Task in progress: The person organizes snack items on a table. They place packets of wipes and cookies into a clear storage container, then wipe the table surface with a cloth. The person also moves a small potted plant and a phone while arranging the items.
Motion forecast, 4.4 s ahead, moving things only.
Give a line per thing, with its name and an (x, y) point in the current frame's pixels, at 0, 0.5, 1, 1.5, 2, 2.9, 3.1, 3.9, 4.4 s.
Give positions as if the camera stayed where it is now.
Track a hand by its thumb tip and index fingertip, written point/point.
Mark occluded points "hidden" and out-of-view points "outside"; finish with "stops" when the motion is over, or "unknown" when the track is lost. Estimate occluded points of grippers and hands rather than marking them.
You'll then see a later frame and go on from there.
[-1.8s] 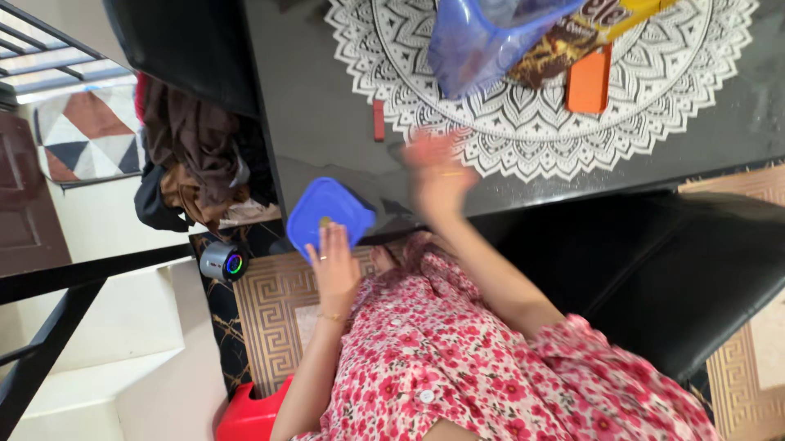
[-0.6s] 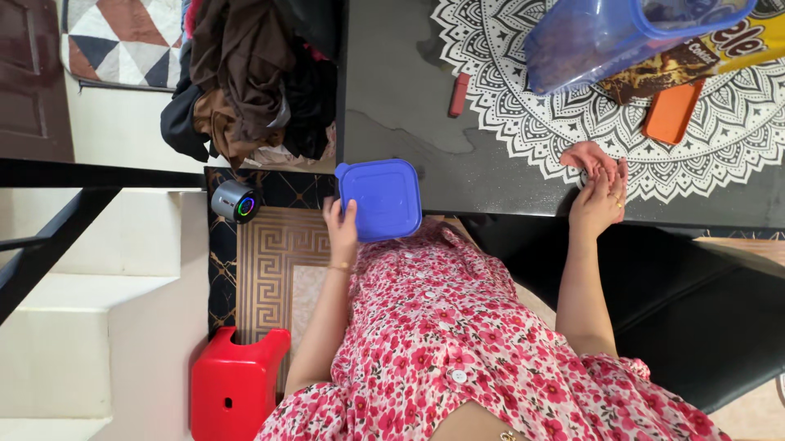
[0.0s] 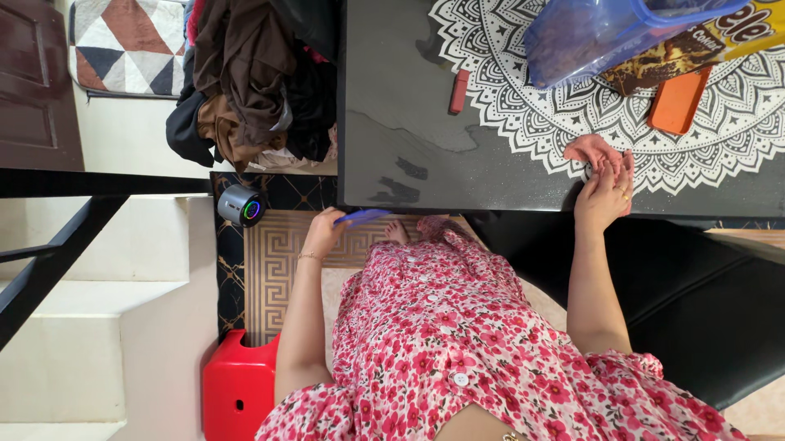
blue square lid: (362, 217) (332, 232) (341, 200) (496, 179) (505, 171) stops
pink cloth: (592, 154) (593, 148) (410, 164) (664, 171) (731, 176) (394, 33) outside outside (452, 190)
dark pink lipstick tube: (459, 92) (459, 92) (459, 92) (459, 92) (459, 92) hidden hidden hidden (434, 118)
left hand: (348, 223)/(346, 218) (317, 236)/(314, 230) (338, 192)/(323, 193) (462, 157)/(458, 150) (486, 143)/(475, 121) (382, 214)/(382, 196) (380, 213)/(381, 195) (372, 193)/(374, 176) (439, 127)/(438, 108)
right hand: (596, 172)/(608, 160) (594, 161)/(604, 152) (452, 189)/(442, 175) (676, 183)/(699, 161) (754, 188)/(766, 182) (393, 42)/(386, 10) outside outside (504, 184)/(489, 176)

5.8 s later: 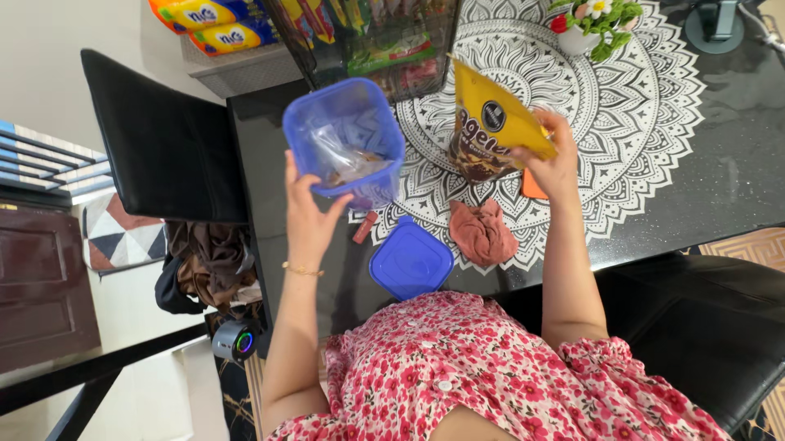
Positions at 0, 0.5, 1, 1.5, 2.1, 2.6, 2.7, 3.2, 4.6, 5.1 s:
blue square lid: (411, 261) (411, 261) (411, 261) (411, 261) (411, 261) (411, 261) (411, 261) (411, 261) (406, 262) (384, 217)
tall translucent blue container: (347, 145) (338, 150) (375, 107) stops
yellow Bagelen snack bag: (493, 125) (474, 115) (438, 224) (201, 230) outside outside outside outside stops
orange phone case: (532, 185) (532, 185) (532, 185) (532, 185) (532, 185) (532, 185) (532, 185) (538, 149) (450, 156) (440, 169)
left hand: (353, 196)/(316, 175) (345, 199)/(297, 174) (394, 238)/(355, 167) (211, 223)/(208, 216) outside outside outside (336, 148)/(296, 120) (389, 257)/(379, 239) (349, 230)/(341, 211)
right hand: (515, 145)/(530, 121) (522, 111)/(521, 122) (531, 196)/(515, 177) (380, 210)/(365, 184) (440, 196)/(430, 189) (422, 199)/(415, 190) (424, 206)/(420, 196) (502, 174)/(552, 145) (455, 183)/(472, 155) (460, 178)/(458, 150)

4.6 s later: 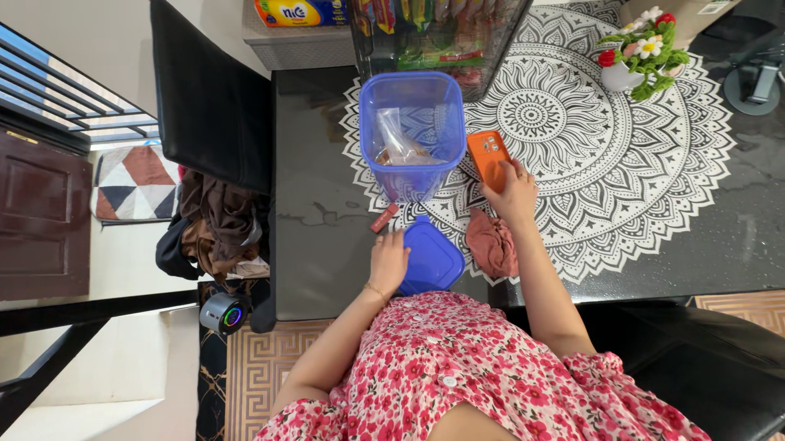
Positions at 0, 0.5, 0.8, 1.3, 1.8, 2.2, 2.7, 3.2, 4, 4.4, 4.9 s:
blue square lid: (427, 257) (435, 203) (440, 99) (408, 108) (403, 121) (413, 132) (418, 128) (404, 136) (402, 156) (419, 153) (444, 181)
tall translucent blue container: (412, 131) (412, 131) (412, 131) (412, 131) (412, 131) (412, 131) (412, 131) (390, 186) (399, 178) (414, 175) (437, 196)
left hand: (408, 250)/(401, 231) (393, 212)/(387, 193) (383, 121)/(377, 95) (353, 119)/(366, 101) (372, 90)/(365, 63) (393, 100)/(381, 72) (394, 103)/(380, 69) (379, 93)/(354, 93) (359, 87)/(356, 87) (372, 136)/(372, 117) (413, 139)/(413, 126)
right hand: (483, 188)/(504, 164) (501, 182)/(501, 155) (491, 122)/(497, 94) (469, 112)/(454, 106) (400, 112)/(402, 66) (400, 120)/(405, 71) (414, 55)/(418, 8) (414, 83)/(434, 96) (372, 74)/(377, 61) (454, 97)/(467, 112) (408, 104)/(404, 86)

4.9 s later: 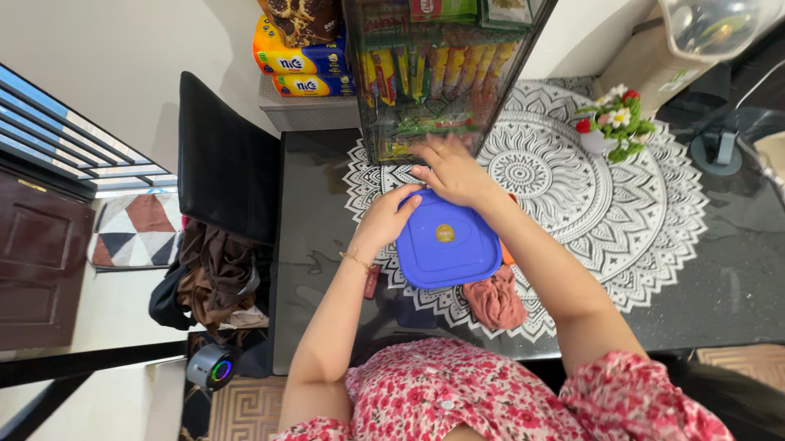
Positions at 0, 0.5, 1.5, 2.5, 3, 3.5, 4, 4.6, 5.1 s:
blue square lid: (446, 236) (449, 228) (445, 238) (466, 210) (597, 123) (569, 22) (564, 14) stops
tall translucent blue container: (442, 251) (441, 245) (442, 258) (461, 240) (570, 165) (553, 71) (547, 59) stops
orange phone case: (507, 254) (507, 254) (508, 223) (544, 256) stops
dark pink lipstick tube: (372, 282) (376, 278) (381, 273) (419, 260) (432, 268) (429, 277) (428, 277) (424, 278) (418, 275)
left hand: (419, 199)/(420, 188) (410, 228)/(391, 199) (380, 285)/(378, 265) (437, 267)/(423, 239) (438, 270)/(432, 250) (429, 282)/(427, 265) (430, 283)/(426, 264) (425, 285)/(422, 267) (419, 283)/(416, 266)
right hand: (416, 169)/(412, 154) (420, 162)/(414, 132) (501, 259)/(511, 246) (484, 264)/(505, 224) (590, 176)/(625, 158) (553, 75)/(581, 55) (575, 121)/(596, 112) (585, 128)/(604, 116) (586, 138)/(594, 128)

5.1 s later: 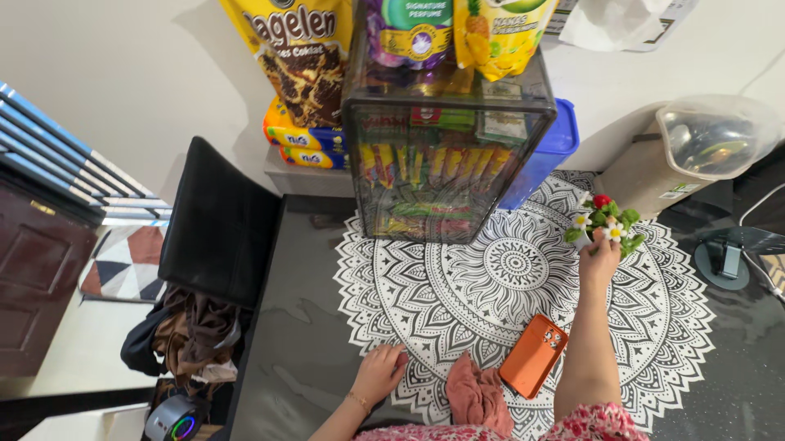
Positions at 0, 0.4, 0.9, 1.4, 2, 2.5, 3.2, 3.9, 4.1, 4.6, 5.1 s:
small white pot of crochet flowers: (602, 228) (553, 277) (411, 321) (389, 288) (462, 43) (442, 36) (419, 36) (427, 389) stops
purple Rinso detergent pouch: (410, 32) (410, 32) (410, 32) (410, 32) (410, 32) (410, 32) (410, 32) outside outside outside outside
yellow Ekonomi dish soap pouch: (500, 34) (500, 34) (500, 34) (500, 34) (500, 34) (500, 34) outside outside outside outside outside
left hand: (402, 366)/(402, 347) (405, 368)/(403, 349) (423, 373)/(387, 328) (406, 339)/(383, 316) (473, 97)/(416, 48) (439, 101)/(399, 46) (419, 107)/(383, 55) (415, 47)/outside (406, 22)/outside (421, 18)/outside (406, 34)/(378, 13)
right hand: (588, 240)/(596, 231) (540, 313)/(549, 317) (433, 376)/(439, 373) (430, 393)/(452, 358) (461, 372)/(476, 338) (522, 204)/(541, 183) (477, 50)/outside (459, 51)/outside (464, 46)/outside (483, 35)/outside (481, 52)/outside

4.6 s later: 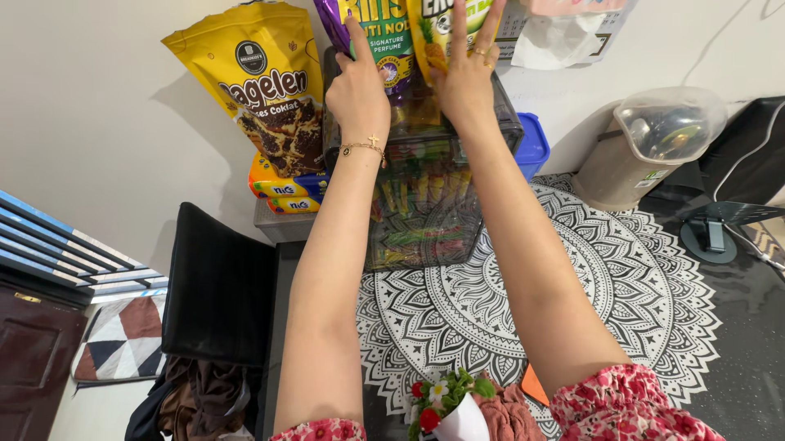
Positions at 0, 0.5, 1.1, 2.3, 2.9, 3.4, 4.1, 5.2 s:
pink cloth: (508, 415) (508, 415) (508, 415) (508, 415) (508, 415) (508, 415) (494, 390) (518, 145)
small white pot of crochet flowers: (451, 410) (451, 410) (451, 410) (432, 394) (437, 382) (453, 256) (366, 347) (368, 347)
purple Rinso detergent pouch: (372, 42) (309, 53) (290, 70) hidden hidden hidden hidden hidden
left hand: (381, 70)/(343, 17) (371, 84)/(344, 71) (398, 81)/(393, 89) (397, 365)/(393, 351) (403, 377)/(408, 373) (410, 396)/(397, 374) (387, 367)/(361, 340) (389, 378)/(344, 367)
right hand: (437, 75)/(463, 6) (437, 89)/(479, 12) (456, 89)/(487, 17) (451, 413)/(442, 380) (427, 414)/(459, 362) (442, 314)/(469, 263) (491, 401)/(487, 383) (525, 141)/(518, 124)

